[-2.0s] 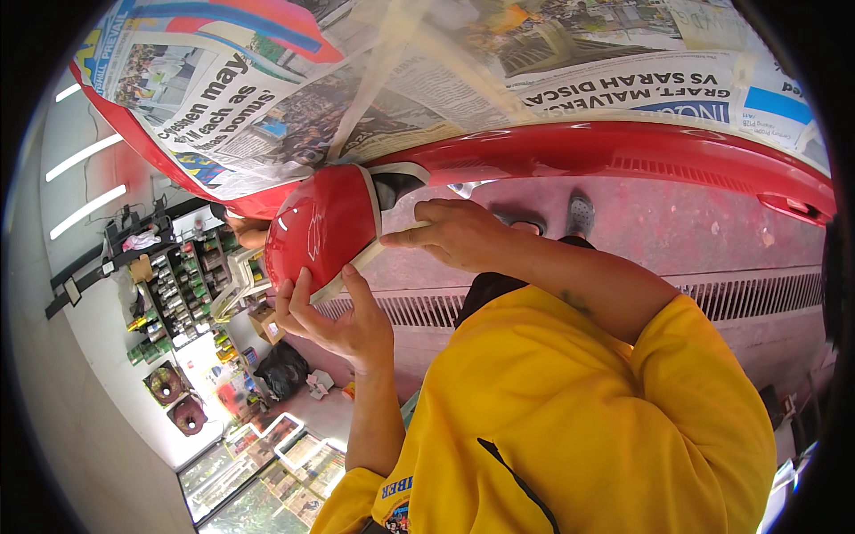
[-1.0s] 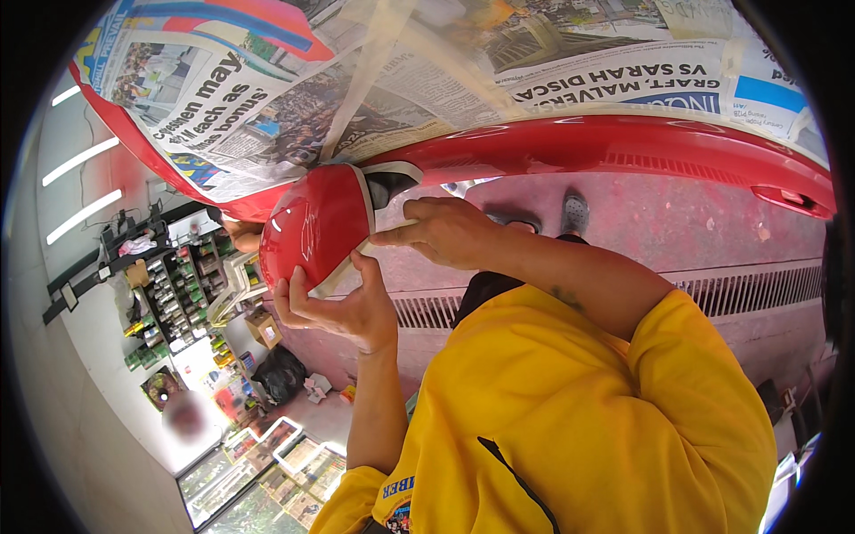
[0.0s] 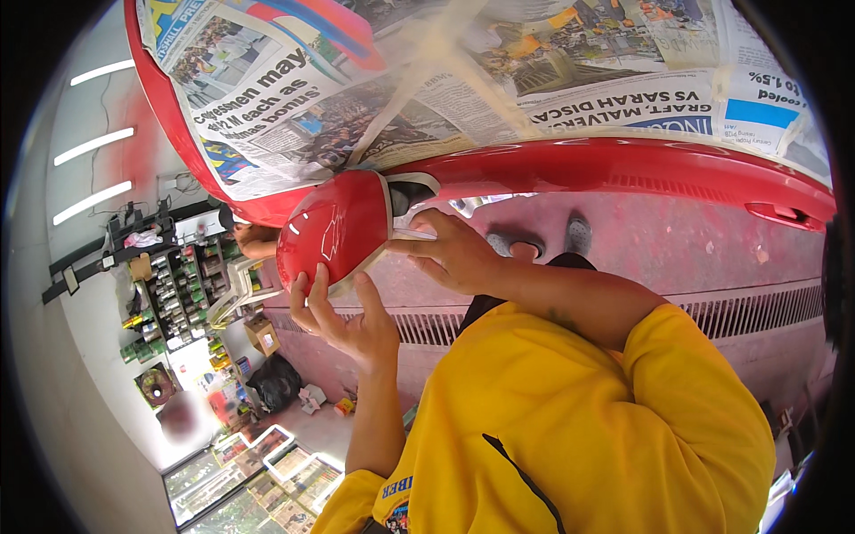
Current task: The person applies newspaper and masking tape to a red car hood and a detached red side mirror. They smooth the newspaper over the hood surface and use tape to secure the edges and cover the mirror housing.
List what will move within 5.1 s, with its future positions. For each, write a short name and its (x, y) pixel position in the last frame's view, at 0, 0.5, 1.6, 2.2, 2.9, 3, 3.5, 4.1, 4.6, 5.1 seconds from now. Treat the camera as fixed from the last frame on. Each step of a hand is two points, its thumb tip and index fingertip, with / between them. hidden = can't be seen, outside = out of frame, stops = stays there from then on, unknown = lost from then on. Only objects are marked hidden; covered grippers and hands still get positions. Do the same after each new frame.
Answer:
red side mirror: (334, 232) (334, 239) (329, 244) (329, 244) (329, 244) (331, 244) (354, 237) (403, 243) (419, 240) (461, 214)
roll of masking tape: hidden hidden (494, 236) (465, 265) (436, 253) (436, 248) (458, 330) (406, 349) (434, 358) (470, 347)
left hand: (355, 278)/(318, 273) (389, 254)/(373, 258) (419, 250)/(414, 237) (316, 314)/(320, 294) (322, 291)/(314, 271) (327, 301)/(317, 278) (364, 321)/(336, 272) (378, 346)/(391, 303) (395, 330)/(340, 269) (452, 333)/(385, 304)
right hand: (413, 263)/(391, 245) (401, 236)/(408, 238) (486, 224)/(501, 234) (439, 249)/(455, 238) (420, 234)/(448, 232) (424, 234)/(442, 229) (443, 296)/(463, 294) (396, 322)/(404, 303) (427, 326)/(432, 301) (466, 317)/(471, 284)

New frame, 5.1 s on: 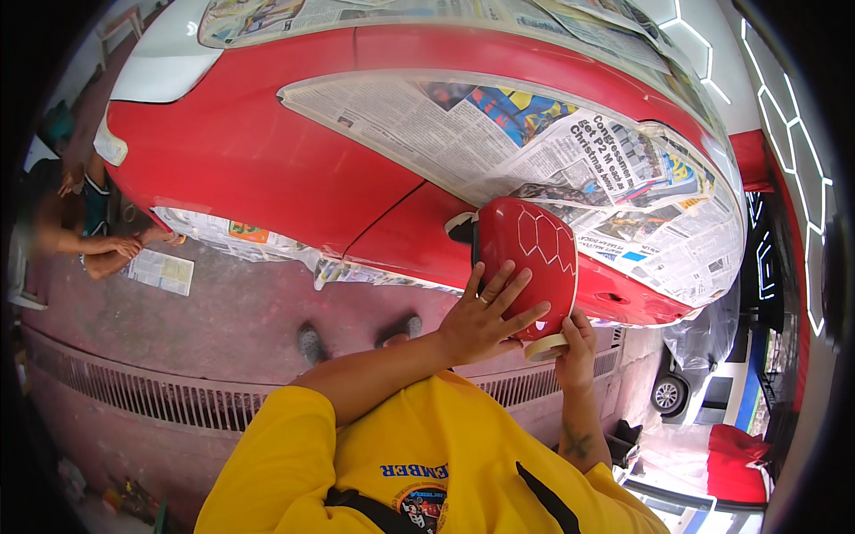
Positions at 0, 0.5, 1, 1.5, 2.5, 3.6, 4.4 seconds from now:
red side mirror: (526, 267) (522, 273) (519, 281) (523, 309) (519, 317) (531, 321) (524, 317)
roll of masking tape: (546, 347) (508, 389) (490, 372) (494, 373) (484, 385) stops
left hand: (520, 346)/(546, 303) (478, 259)/(469, 220) (464, 226)/(467, 220) (463, 244)/(463, 242) (465, 240)/(466, 229) (463, 245)/(473, 229) (458, 269)/(470, 232)
right hand: (566, 319)/(559, 303) (546, 353)/(539, 346) (532, 340)/(517, 337) (517, 360)/(514, 364) (514, 363)/(513, 367) (522, 366)/(515, 370) (518, 361)/(513, 365)

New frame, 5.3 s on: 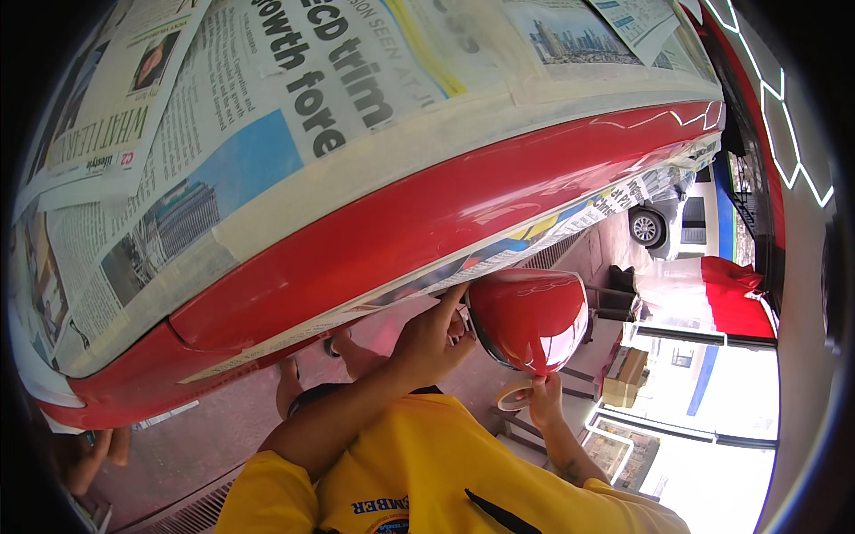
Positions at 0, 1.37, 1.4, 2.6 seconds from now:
red side mirror: (528, 318) (525, 310) (524, 306) (521, 299)
roll of masking tape: (516, 396) (512, 389) (513, 385) (497, 379)
left hand: (468, 342)/(464, 274) (484, 359)/(465, 286) (475, 364)/(466, 301) (464, 329)/(468, 258)
right hand: (542, 375)/(530, 362) (542, 366)/(532, 351) (541, 366)/(532, 349) (543, 359)/(529, 343)

